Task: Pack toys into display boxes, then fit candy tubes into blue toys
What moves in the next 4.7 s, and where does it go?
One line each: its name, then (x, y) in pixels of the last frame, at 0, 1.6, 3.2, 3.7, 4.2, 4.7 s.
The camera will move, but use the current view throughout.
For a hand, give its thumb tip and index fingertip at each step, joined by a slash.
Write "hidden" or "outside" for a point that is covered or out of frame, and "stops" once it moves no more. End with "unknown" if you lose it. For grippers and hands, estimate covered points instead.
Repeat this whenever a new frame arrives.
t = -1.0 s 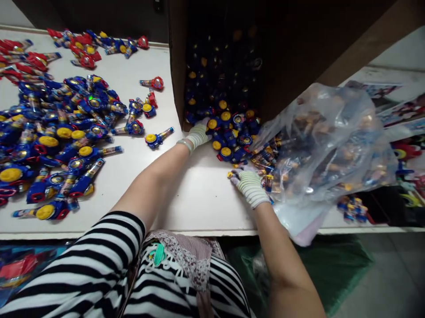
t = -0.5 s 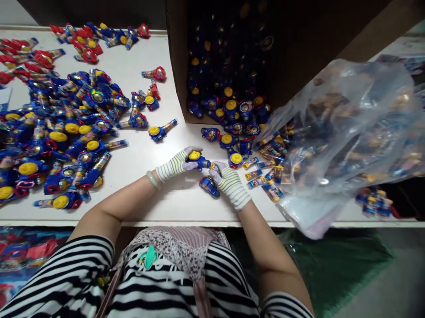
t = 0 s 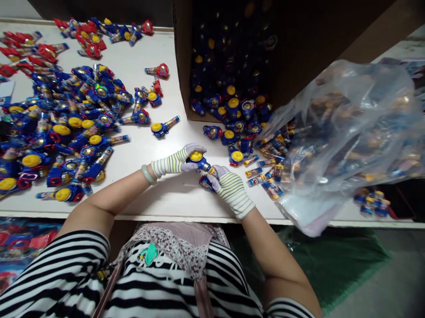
blue toy with yellow cap: (236, 156) (236, 156) (236, 156) (208, 159) (204, 170) (196, 167)
candy tube: hidden hidden (251, 171) (226, 168) (216, 181) (207, 175)
left hand: (199, 168)/(205, 153) (174, 147)/(170, 127) (173, 125)/(173, 110) (212, 163)/(214, 155) (202, 176)/(209, 165) (198, 173)/(203, 164)
right hand: (208, 175)/(210, 171) (251, 164)/(250, 156) (252, 175)/(250, 167) (224, 171)/(224, 164) (213, 173)/(208, 180) (204, 172)/(204, 178)

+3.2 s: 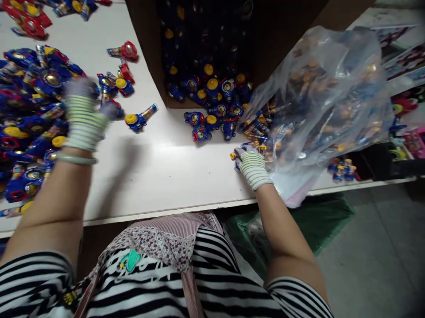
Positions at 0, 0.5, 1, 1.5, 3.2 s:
blue toy with yellow cap: (201, 133) (192, 147) (188, 160) (179, 158) hidden
blue toy with red trim: (194, 118) (194, 118) (194, 118) (194, 118) (185, 127)
candy tube: (236, 155) (212, 155) (202, 169) (192, 164) hidden
candy tube: hidden (240, 161) (240, 161) (240, 161) (216, 149)
left hand: (146, 114)/(144, 96) (195, 151)/(197, 142) (186, 166)/(193, 154) (182, 163)/(186, 154) (196, 123)/(192, 118)
right hand: (238, 158)/(236, 151) (209, 158)/(209, 150) (198, 162)/(194, 169) (189, 162)/(190, 167) (215, 155)/(214, 150)

